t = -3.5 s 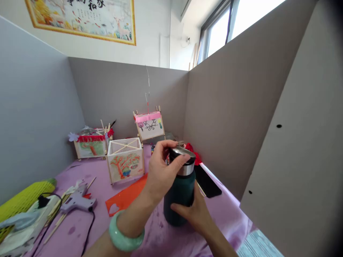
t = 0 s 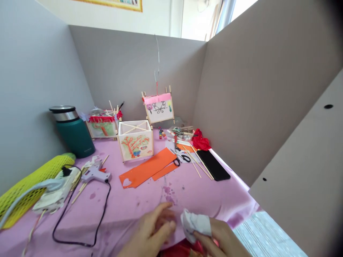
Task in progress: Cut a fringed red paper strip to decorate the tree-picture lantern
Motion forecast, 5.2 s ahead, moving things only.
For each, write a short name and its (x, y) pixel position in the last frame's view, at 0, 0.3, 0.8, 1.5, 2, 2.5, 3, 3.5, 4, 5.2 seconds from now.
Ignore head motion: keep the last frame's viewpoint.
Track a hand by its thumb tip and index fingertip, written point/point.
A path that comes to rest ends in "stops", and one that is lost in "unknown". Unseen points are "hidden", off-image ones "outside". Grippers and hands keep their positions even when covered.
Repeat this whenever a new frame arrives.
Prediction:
crumpled white tissue: (171, 223) (139, 204) (110, 199) (157, 202) (145, 198) (138, 179) (127, 164) (137, 169) stops
left hand: (174, 224)/(177, 210) (145, 195)/(150, 195) (105, 192)/(113, 188) (154, 193)/(155, 194) (124, 187)/(126, 183) (93, 215)/(96, 217) (91, 200)/(95, 203) (120, 175)/(122, 177) (119, 174)/(120, 177) (121, 176)/(123, 178)

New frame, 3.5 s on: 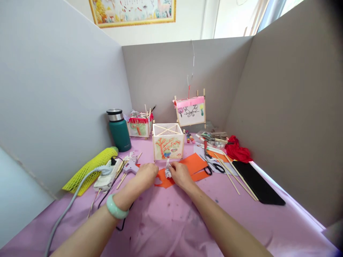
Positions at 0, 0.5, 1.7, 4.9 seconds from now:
crumpled white tissue: (168, 169) (168, 169) (168, 170) (212, 183)
right hand: (170, 166)/(169, 170) (170, 166)/(169, 170) (170, 167)/(169, 169) (213, 187)/(204, 185)

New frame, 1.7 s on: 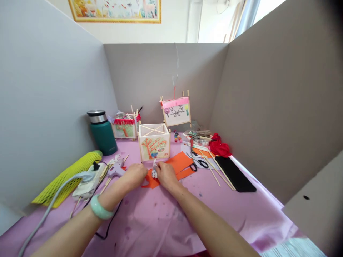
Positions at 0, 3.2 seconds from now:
crumpled white tissue: (155, 170) (196, 179)
right hand: (157, 167)/(156, 169) (197, 183)/(189, 181)

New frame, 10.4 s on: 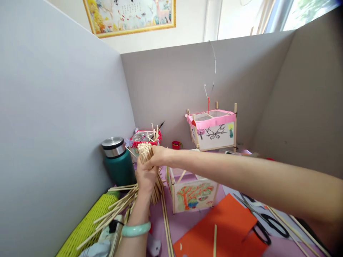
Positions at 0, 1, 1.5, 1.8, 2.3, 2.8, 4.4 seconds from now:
bundle of wooden sticks: (149, 166) (150, 166) (149, 167) (147, 167) (142, 173) (143, 171) (145, 171)
clear plastic tape reel: (141, 136) (141, 136) (141, 136) (141, 136) (137, 136) (139, 138) (95, 218)
left hand: (158, 161)/(149, 153) (157, 163)/(147, 156) (156, 165)/(148, 155) (157, 165)/(147, 156) (150, 166)/(141, 164) (151, 167)/(143, 164) (151, 168)/(141, 162)
right hand: (144, 168)/(146, 161) (179, 166)/(164, 167) (155, 160)/(151, 155) (154, 172)/(144, 162) (147, 143)/(143, 144) (140, 137)/(139, 137) (92, 151)/(89, 157)

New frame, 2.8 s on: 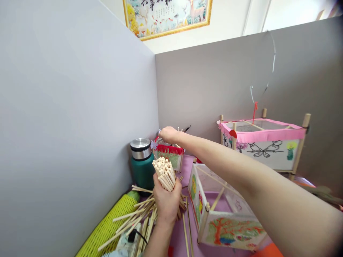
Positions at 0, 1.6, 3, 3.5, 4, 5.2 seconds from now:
bundle of wooden sticks: (167, 181) (170, 181) (168, 179) (158, 185) stops
clear plastic tape reel: (162, 141) (118, 220) stops
left hand: (176, 178)/(167, 172) (177, 179)/(165, 170) (175, 175)/(164, 165) (168, 176)/(163, 175) stops
right hand: (164, 140)/(163, 140) (124, 153)/(120, 158) (169, 169)/(166, 163) (173, 146)/(175, 143) (188, 104)/(189, 100) unknown

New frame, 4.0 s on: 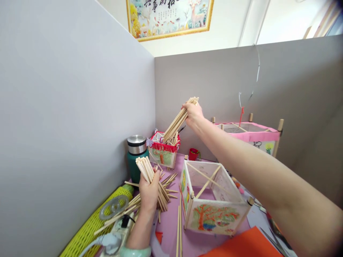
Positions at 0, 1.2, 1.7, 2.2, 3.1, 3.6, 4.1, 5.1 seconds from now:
bundle of wooden sticks: (150, 177) (150, 177) (153, 177) (158, 174) (178, 108) (176, 120) (168, 138) (168, 138)

